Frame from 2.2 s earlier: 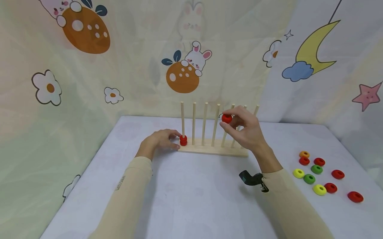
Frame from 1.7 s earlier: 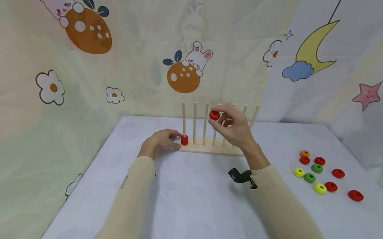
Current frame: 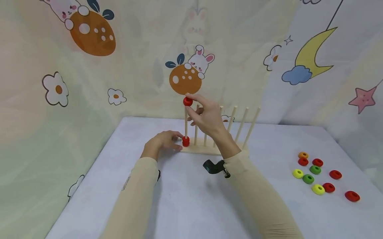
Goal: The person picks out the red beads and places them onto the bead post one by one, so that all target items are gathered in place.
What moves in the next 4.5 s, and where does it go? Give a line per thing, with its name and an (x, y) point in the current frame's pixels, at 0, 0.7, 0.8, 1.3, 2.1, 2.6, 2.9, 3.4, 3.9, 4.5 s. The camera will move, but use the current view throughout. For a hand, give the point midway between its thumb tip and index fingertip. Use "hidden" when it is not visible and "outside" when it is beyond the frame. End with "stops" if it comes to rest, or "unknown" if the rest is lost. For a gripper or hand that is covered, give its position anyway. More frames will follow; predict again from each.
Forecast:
red wooden bead: (188, 102) (185, 121) (186, 136) stops
right hand: (186, 103) (183, 103) (183, 104) (193, 113) (218, 140) (231, 140) (237, 141) (247, 142) (263, 145) (286, 153)

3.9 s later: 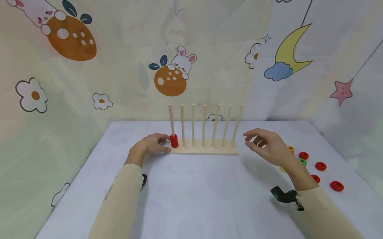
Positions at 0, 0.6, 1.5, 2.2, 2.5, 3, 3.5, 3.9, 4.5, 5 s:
right hand: (247, 141) (269, 148) (298, 158) (309, 168) (312, 171) (314, 176) (315, 178) (316, 180) (312, 181) (312, 176)

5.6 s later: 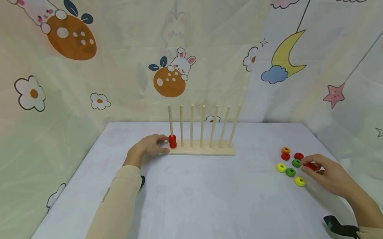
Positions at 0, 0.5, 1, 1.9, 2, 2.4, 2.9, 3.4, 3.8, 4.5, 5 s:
red wooden bead: (309, 167) (301, 163) (288, 154) (270, 144) (268, 143) (254, 139) (242, 138) (231, 136) (223, 134) (209, 130) (200, 129)
right hand: (305, 169) (299, 166) (286, 156) (267, 145) (265, 145) (252, 141) (240, 140) (230, 138) (223, 137) (209, 133) (200, 131)

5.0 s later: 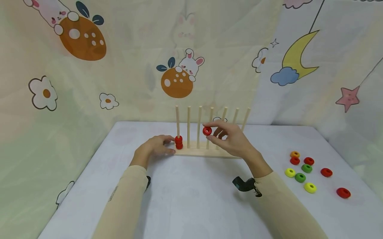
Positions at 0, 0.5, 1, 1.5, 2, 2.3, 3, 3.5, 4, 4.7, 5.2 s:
red wooden bead: (207, 131) (200, 125) (193, 120) (188, 113) (183, 108) (181, 106) (178, 106) (178, 135) stops
right hand: (208, 133) (200, 127) (193, 122) (188, 115) (182, 110) (180, 107) (176, 106) (177, 109) (192, 117) (209, 129) (224, 135)

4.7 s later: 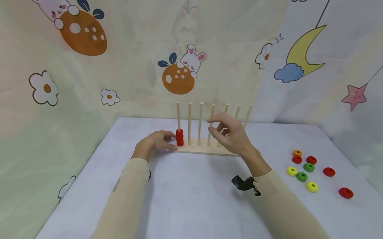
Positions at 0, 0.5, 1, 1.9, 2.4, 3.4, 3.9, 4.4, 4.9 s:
right hand: (210, 127) (225, 133) (241, 137) (274, 143) (292, 144) (309, 152) (317, 154) (326, 160) (333, 165)

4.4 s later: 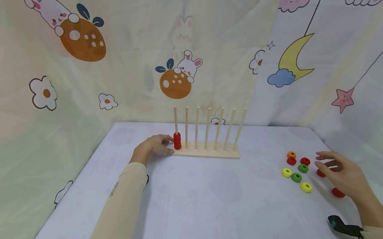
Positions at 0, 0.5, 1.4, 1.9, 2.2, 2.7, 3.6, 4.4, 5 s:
red wooden bead: (338, 193) (338, 193) (338, 193) (338, 193) (338, 193) (337, 188) (328, 174) (305, 160) (290, 153)
right hand: (318, 161) (325, 165) (334, 175) (338, 185) (338, 187) (335, 186) (326, 175) (306, 161) (291, 154)

